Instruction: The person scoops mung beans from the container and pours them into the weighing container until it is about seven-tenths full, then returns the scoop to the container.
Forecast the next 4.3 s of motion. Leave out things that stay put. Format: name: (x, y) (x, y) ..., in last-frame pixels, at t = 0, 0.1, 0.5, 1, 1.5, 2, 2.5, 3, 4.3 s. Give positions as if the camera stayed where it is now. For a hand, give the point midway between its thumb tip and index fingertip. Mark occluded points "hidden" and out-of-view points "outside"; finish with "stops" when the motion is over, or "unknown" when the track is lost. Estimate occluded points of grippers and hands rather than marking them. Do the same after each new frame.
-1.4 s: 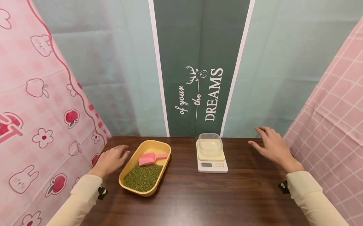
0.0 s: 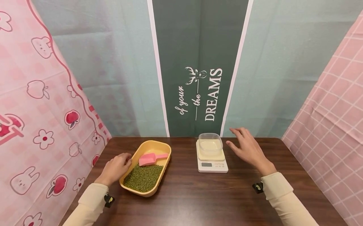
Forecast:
yellow plastic tray of mung beans: (146, 168) (146, 168) (146, 168) (146, 168) (147, 168) (148, 170) (154, 174) (161, 178) (165, 178)
left hand: (134, 161) (134, 161) (135, 161) (134, 164) (132, 166) (134, 165) (143, 165) (150, 167) (142, 173)
right hand: (234, 137) (231, 137) (223, 140) (213, 144) (203, 146) (199, 149) (192, 154) (188, 159) (192, 160)

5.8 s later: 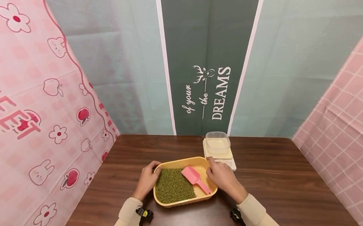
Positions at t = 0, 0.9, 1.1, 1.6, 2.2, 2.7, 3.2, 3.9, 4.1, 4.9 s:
yellow plastic tray of mung beans: (185, 182) (195, 185) (197, 186) (202, 187) stops
pink plastic scoop: (194, 178) (194, 178) (194, 178) (194, 178) (194, 178) (194, 178) (206, 184) (205, 185) (205, 183) (210, 175)
left hand: (165, 167) (174, 168) (177, 168) (181, 168) (183, 168) stops
right hand: (213, 165) (225, 171) (228, 172) (233, 174) (235, 173) (221, 179) (216, 189) (219, 187) (221, 186) (227, 178)

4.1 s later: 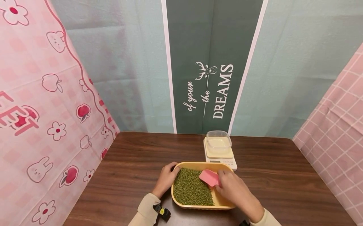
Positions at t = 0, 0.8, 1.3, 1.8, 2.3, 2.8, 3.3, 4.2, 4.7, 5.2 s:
pink plastic scoop: (213, 180) (219, 174) (224, 172) (219, 173) (214, 172) (211, 172) (208, 171) (202, 172) stops
right hand: (223, 184) (229, 177) (234, 177) (229, 176) (224, 175) (220, 174) (217, 173) (213, 173) stops

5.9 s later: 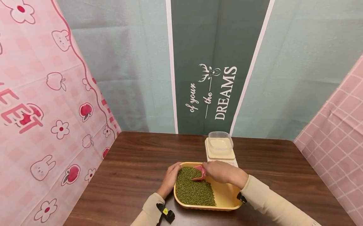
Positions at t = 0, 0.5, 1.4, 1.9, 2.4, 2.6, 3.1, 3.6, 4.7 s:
right hand: (209, 177) (206, 175) (203, 175) (199, 170) (201, 172) (205, 176) (208, 176) (209, 174) (215, 172)

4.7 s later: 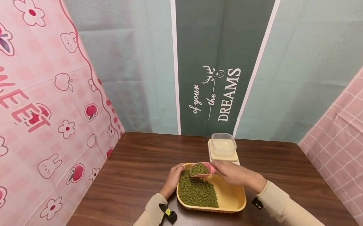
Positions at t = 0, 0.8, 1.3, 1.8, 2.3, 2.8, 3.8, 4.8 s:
pink plastic scoop: (205, 169) (209, 167) (214, 164) (217, 160) (221, 155) (226, 153) (232, 146) (235, 141)
right hand: (218, 174) (222, 172) (226, 169) (232, 165) (237, 161) (240, 157) (245, 152) (247, 146)

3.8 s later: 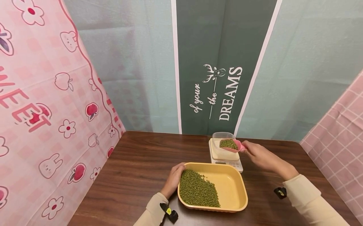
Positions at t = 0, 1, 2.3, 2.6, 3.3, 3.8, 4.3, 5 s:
pink plastic scoop: (233, 146) (236, 141) (237, 142) (237, 142) stops
right hand: (246, 151) (249, 146) (249, 145) (249, 144) stops

